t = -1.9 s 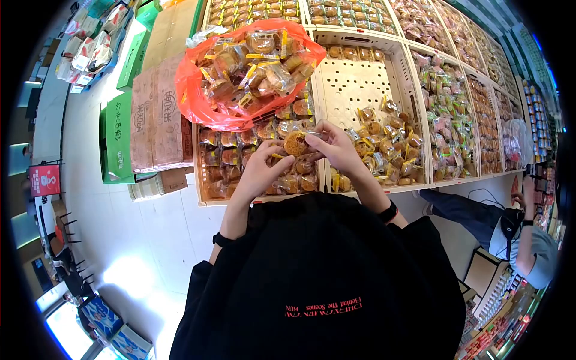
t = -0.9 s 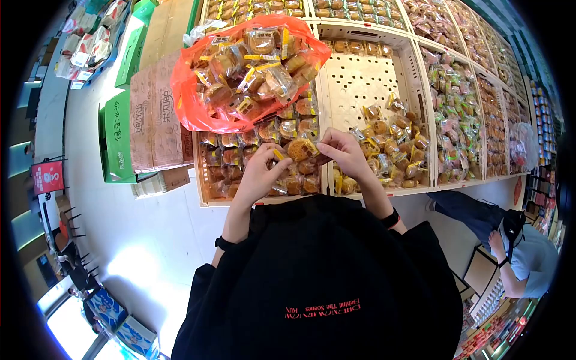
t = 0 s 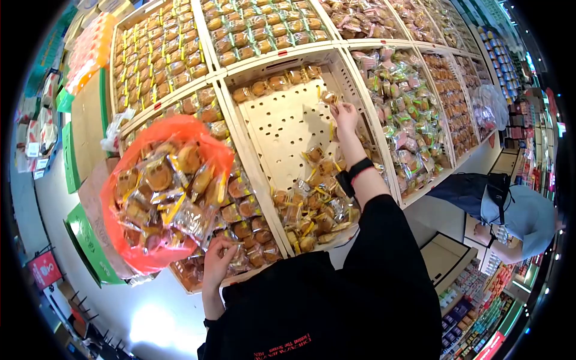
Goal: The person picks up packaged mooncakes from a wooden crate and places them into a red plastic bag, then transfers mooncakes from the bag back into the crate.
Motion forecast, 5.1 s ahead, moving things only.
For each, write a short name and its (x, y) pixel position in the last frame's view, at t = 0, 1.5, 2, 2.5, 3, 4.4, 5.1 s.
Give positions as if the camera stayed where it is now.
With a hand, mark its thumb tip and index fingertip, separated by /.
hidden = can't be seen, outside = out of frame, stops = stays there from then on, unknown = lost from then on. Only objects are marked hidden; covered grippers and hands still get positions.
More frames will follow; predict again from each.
wrapped mooncake with yellow trim: (328, 96) (322, 70) stops
wrapped mooncake with yellow trim: hidden hidden hidden (225, 247) (231, 279) (291, 136) (242, 90)
left hand: (235, 247)/(231, 249) (242, 241)/(237, 239) (239, 240)/(235, 242) (236, 256)/(220, 237) (233, 283)/(224, 265) (225, 260)/(216, 242) (221, 247)/(219, 238)
right hand: (338, 99)/(340, 101) (316, 75)/(324, 67) (310, 74)/(314, 63) (277, 176)/(271, 169) (241, 277)/(243, 270) (293, 141)/(293, 135) (237, 87)/(252, 85)

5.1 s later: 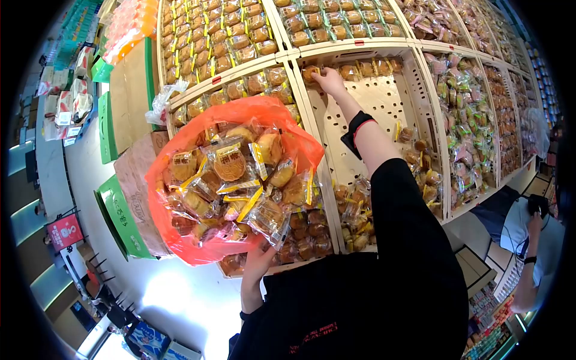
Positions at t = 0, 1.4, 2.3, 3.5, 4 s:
wrapped mooncake with yellow trim: hidden (339, 222) (303, 264) (332, 72) hidden
left hand: (279, 240)/(276, 229) (261, 270)/(256, 253) (300, 279)/(293, 275) (293, 241)/(289, 231) (295, 238)/(292, 228)
right hand: (308, 71)/(322, 71) (352, 221)/(346, 215) (310, 282)/(309, 259) (335, 68)/(343, 64) (315, 78)/(314, 66)

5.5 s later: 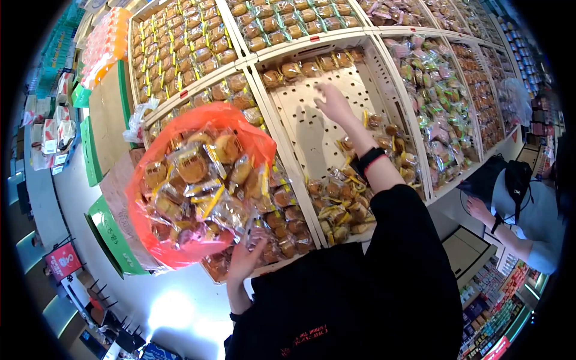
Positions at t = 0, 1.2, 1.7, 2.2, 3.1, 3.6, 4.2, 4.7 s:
wrapped mooncake with yellow trim: hidden (344, 150) (273, 263) (264, 280) (277, 274) (278, 256) (328, 74) (312, 66)
wrapped mooncake with yellow trim: hidden hidden (289, 257) (307, 268) (307, 266) (301, 254) hidden hidden
left hand: (265, 239)/(262, 229) (258, 253)/(254, 243) (286, 265)/(269, 235) (252, 270)/(265, 269) (259, 261)/(270, 270) (259, 248)/(268, 245) (251, 222)/(265, 218) (251, 213)/(265, 214)
right hand: (315, 99)/(315, 85) (340, 151)/(348, 137) (281, 270)/(273, 249) (300, 274)/(295, 262) (292, 270)/(299, 266) (283, 267)/(279, 250) (324, 72)/(328, 77) (312, 61)/(326, 64)

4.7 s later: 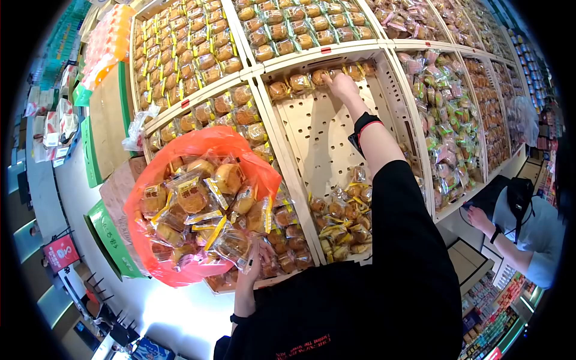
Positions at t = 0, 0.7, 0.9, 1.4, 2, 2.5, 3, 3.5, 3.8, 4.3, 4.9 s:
wrapped mooncake with yellow trim: hidden (300, 236) (277, 260) (278, 277) (275, 263) (282, 257) (367, 147) (348, 75) (340, 73) (338, 78) (338, 78)
left hand: (252, 234)/(266, 233) (280, 254)/(284, 242) (277, 265)/(273, 253) (281, 273)/(275, 263) (269, 266)/(262, 259) (274, 262)/(268, 253) (270, 257)/(261, 241) (271, 246)/(264, 234) (270, 245)/(266, 234) (269, 243)/(265, 233) (262, 267)/(258, 254)
right hand: (321, 73)/(336, 77) (307, 202)/(280, 201) (277, 248)/(266, 238) (286, 270)/(287, 263) (284, 262)/(283, 252) (292, 248)/(289, 244) (382, 133)/(376, 130) (356, 67)/(356, 66) (345, 66)/(349, 66) (344, 109)/(347, 108) (317, 210)/(322, 194)

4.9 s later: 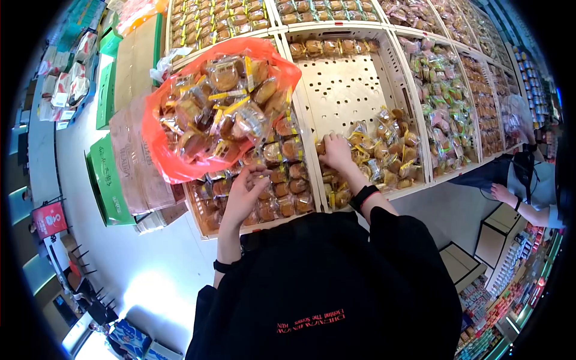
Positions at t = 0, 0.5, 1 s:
wrapped mooncake with yellow trim: (323, 148) (285, 178) (275, 179)
left hand: (266, 177)/(264, 167) (272, 181)/(274, 179) (262, 180)/(262, 183)
right hand: (321, 154)/(327, 139) (289, 189)/(283, 160) (292, 176)/(291, 175)

